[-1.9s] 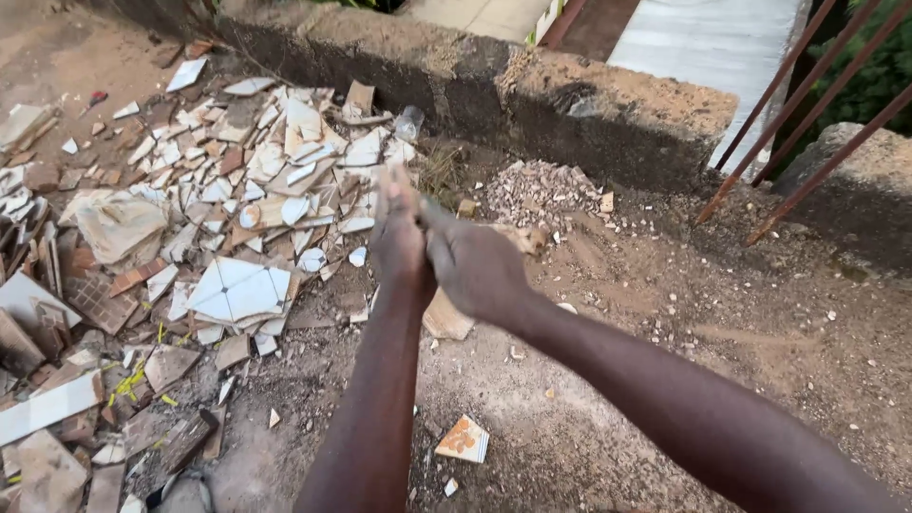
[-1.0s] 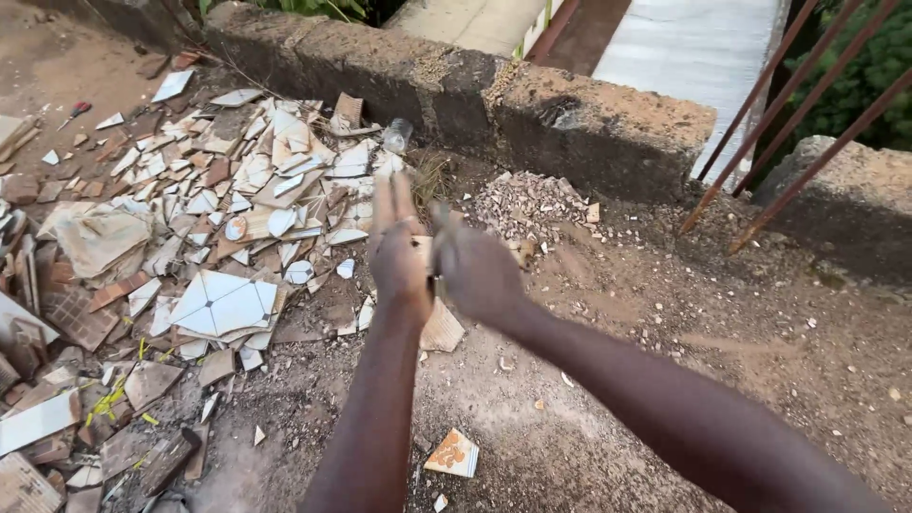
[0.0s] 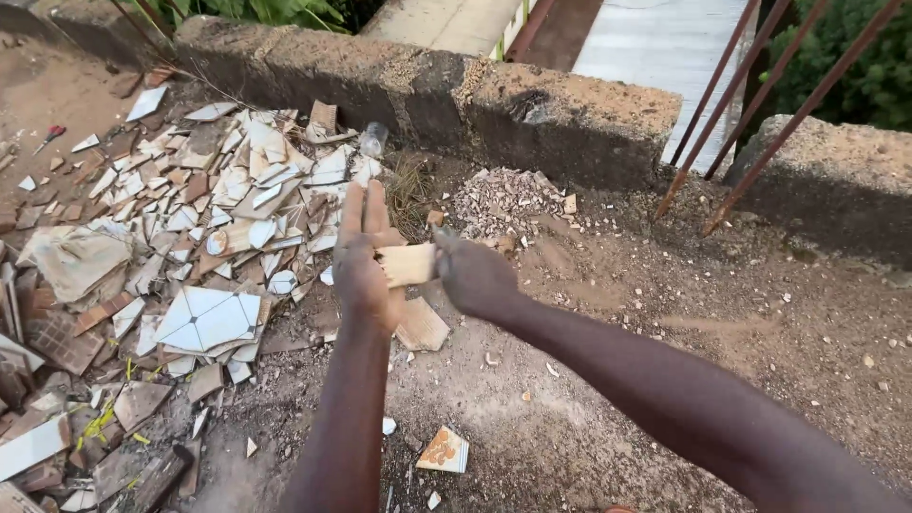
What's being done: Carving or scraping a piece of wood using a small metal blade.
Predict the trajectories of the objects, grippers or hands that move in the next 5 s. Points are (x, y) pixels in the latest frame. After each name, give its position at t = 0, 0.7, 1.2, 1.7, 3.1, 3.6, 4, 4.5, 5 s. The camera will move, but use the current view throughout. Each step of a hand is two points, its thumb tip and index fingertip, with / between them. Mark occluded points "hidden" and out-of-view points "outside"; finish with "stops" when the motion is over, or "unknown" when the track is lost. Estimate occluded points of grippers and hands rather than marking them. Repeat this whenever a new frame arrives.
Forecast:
pale piece of wood: (425, 262) (424, 268) (400, 253) (421, 267) (411, 275) (384, 270) (378, 269) (394, 263) (410, 260)
small flat metal blade: (440, 239) (445, 256) (421, 261) (443, 258) (430, 256) (402, 251) (392, 249) (405, 230) (403, 189)
left hand: (383, 237)/(353, 190) (364, 248)/(343, 206) (327, 207)/(322, 179) (325, 218)/(356, 234) (347, 232)/(359, 247) (334, 231)/(347, 242) (323, 232)/(337, 242) (337, 230)/(348, 238) (340, 203)/(343, 206)
right hand: (438, 248)/(439, 252) (444, 260)/(441, 247) (422, 270)/(422, 297) (443, 245)/(441, 263) (428, 243)/(421, 243) (412, 262)/(403, 253) (401, 263)/(391, 249) (418, 245)/(404, 235) (427, 209)/(419, 210)

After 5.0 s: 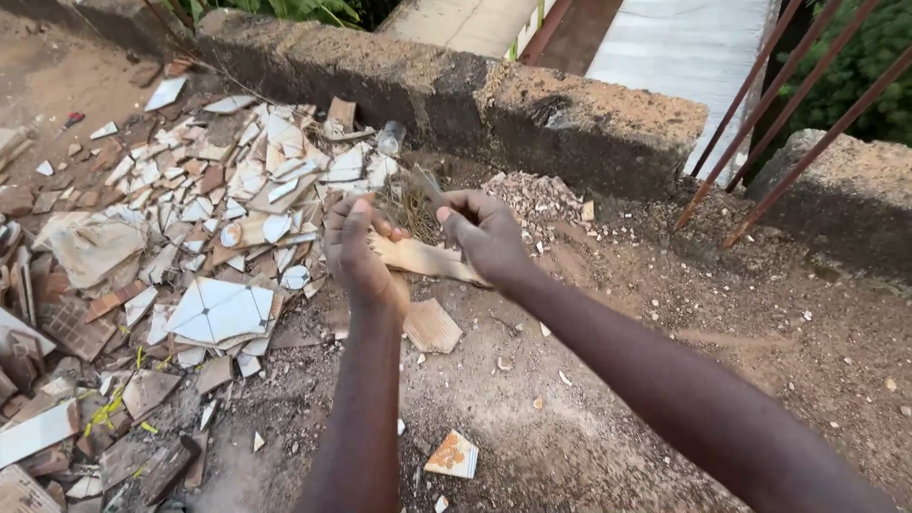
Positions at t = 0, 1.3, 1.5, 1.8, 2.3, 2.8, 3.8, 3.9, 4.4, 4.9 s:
pale piece of wood: (430, 261) (416, 255) (393, 254) (448, 260) (451, 263) (425, 258) (393, 247) (399, 247) (420, 250) (428, 259)
small flat metal blade: (428, 190) (540, 287) (565, 309) stops
left hand: (364, 202)/(366, 204) (346, 209)/(336, 180) (346, 213)/(332, 174) (348, 213)/(346, 180) (357, 211)/(362, 181) (346, 218)/(353, 189) (360, 215)/(371, 191) (362, 212)/(367, 187) stops
right hand: (448, 210)/(440, 211) (442, 249)/(437, 194) (399, 303)/(399, 234) (390, 325)/(395, 229) (404, 294)/(402, 215) (470, 211)/(508, 153) (415, 274)/(389, 216) (418, 257)/(405, 213) (422, 263)/(441, 224) (473, 253)/(461, 259)

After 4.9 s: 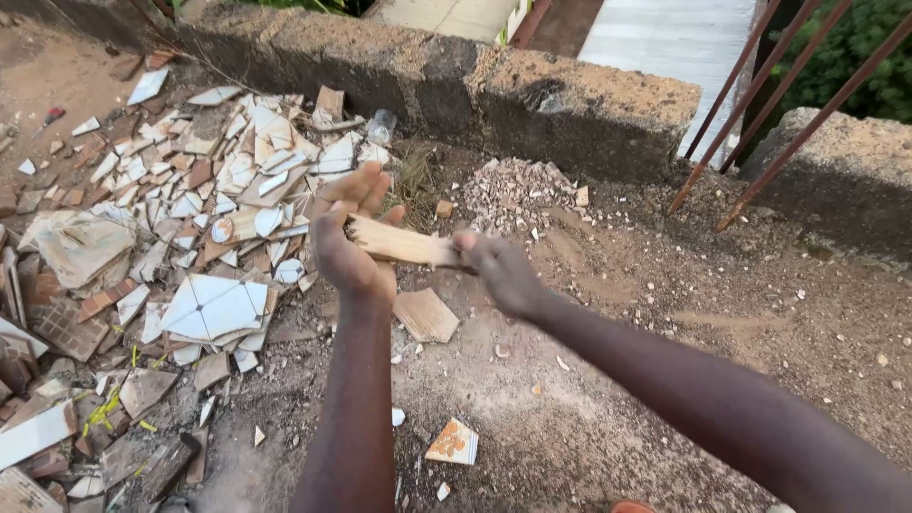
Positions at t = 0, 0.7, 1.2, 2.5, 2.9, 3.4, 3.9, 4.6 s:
pale piece of wood: (420, 248) (429, 246) (429, 243) (350, 179) (232, 58) (175, 25) outside outside
small flat metal blade: (559, 296) (554, 295) (559, 270) (363, 149) (234, 8) outside outside outside
left hand: (343, 199)/(351, 174) (343, 199)/(355, 174) (343, 198)/(352, 172) (291, 127)/(290, 119) (155, 5)/outside outside outside outside
right hand: (467, 240)/(454, 246) (561, 308)/(565, 278) (560, 282)/(556, 269) (381, 192)/(361, 163) (279, 89)/(253, 62) (229, 41)/(190, 24) (37, 93)/(19, 58) outside

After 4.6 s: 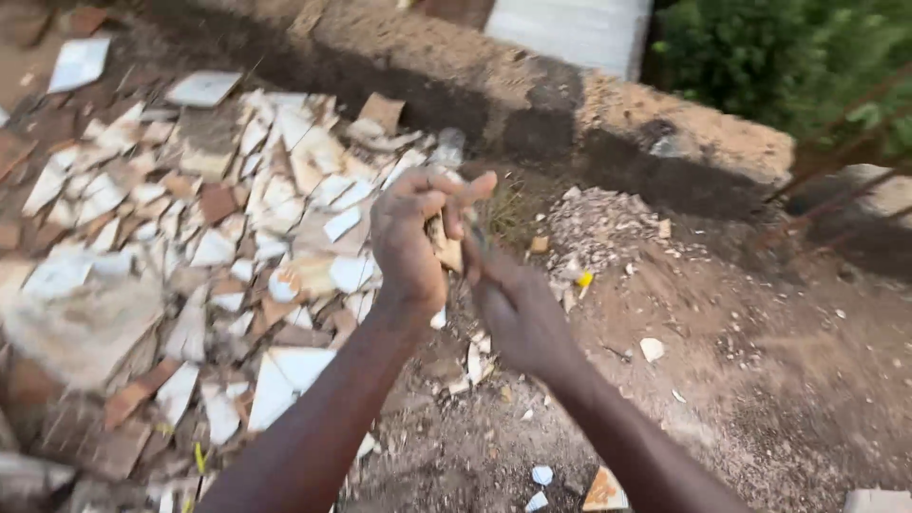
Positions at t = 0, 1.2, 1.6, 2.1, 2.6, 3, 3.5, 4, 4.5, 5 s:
pale piece of wood: (449, 252) (488, 275) (502, 288) (469, 311) (392, 350) (408, 341) (373, 332) (378, 345) (394, 377) (371, 351)
small flat metal blade: (473, 239) (515, 274) (528, 290) (487, 320) (416, 346) (407, 335) (398, 323) (400, 358) (372, 346) (390, 356)
left hand: (434, 200)/(454, 196) (496, 225)/(513, 228) (520, 231)/(533, 237) (486, 262)/(497, 265) (406, 285)/(418, 309) (420, 288)/(417, 310) (381, 288)/(387, 310) (377, 303)/(397, 309) (377, 311)/(401, 317) (349, 278)/(403, 308)
right hand: (478, 273)/(460, 237) (504, 301)/(500, 265) (512, 313)/(516, 277) (465, 349)/(459, 325) (413, 370)/(406, 343) (417, 350)/(415, 331) (381, 351)/(386, 322) (383, 368)/(400, 335) (355, 367)/(369, 334) (375, 371)/(388, 338)

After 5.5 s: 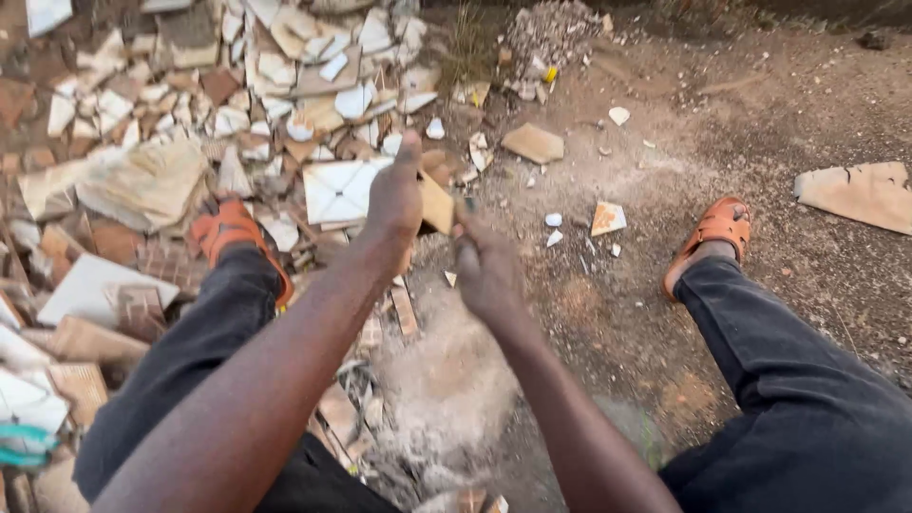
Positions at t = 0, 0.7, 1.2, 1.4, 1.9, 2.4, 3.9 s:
pale piece of wood: (439, 208) (440, 208) (469, 219) (447, 210) (442, 214) (460, 224) (461, 217)
small flat metal blade: (466, 209) (467, 202) (452, 196) (467, 198) (472, 201) (446, 204) (542, 273)
left hand: (401, 141)/(437, 164) (411, 140)/(441, 158) (420, 147)/(432, 154) (421, 143)/(440, 157) (434, 155)/(433, 143) (421, 145)/(432, 137) (426, 135)/(445, 140)
right hand: (459, 232)/(445, 209) (460, 227)/(448, 196) (447, 227)/(436, 194) (467, 224)/(452, 197) (464, 216)/(450, 191) (436, 230)/(429, 193) (530, 298)/(539, 294)

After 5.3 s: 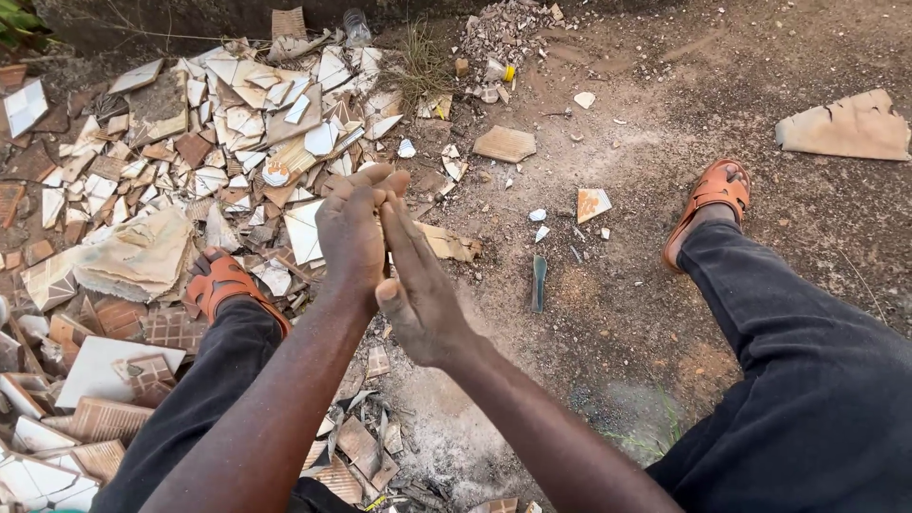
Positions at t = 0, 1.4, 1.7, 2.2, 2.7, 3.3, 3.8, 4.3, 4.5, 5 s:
pale piece of wood: (435, 239) (407, 244) (413, 239) (417, 231) (412, 232) (405, 241) (443, 240) (448, 239) (411, 236) (415, 235)
small flat metal blade: (539, 284) (539, 284) (539, 284) (533, 274) (530, 269) (400, 205) (428, 238) (417, 230) (423, 212) (455, 210)
left hand: (374, 198)/(383, 174) (356, 197)/(376, 181) (359, 187)/(378, 172) (372, 190)/(393, 182) (364, 183)/(388, 174) (371, 209)/(388, 199) (374, 170)/(401, 161) (393, 200)/(397, 162) (400, 192)/(412, 172) (377, 188)/(395, 174)
right hand: (390, 286)/(398, 200) (423, 281)/(415, 225) (515, 230)/(571, 194) (489, 233)/(487, 223) (517, 289)/(530, 289) (420, 222)/(398, 217) (432, 263)/(418, 234) (421, 240)/(406, 217) (428, 216)/(407, 233) (441, 196)/(442, 231)

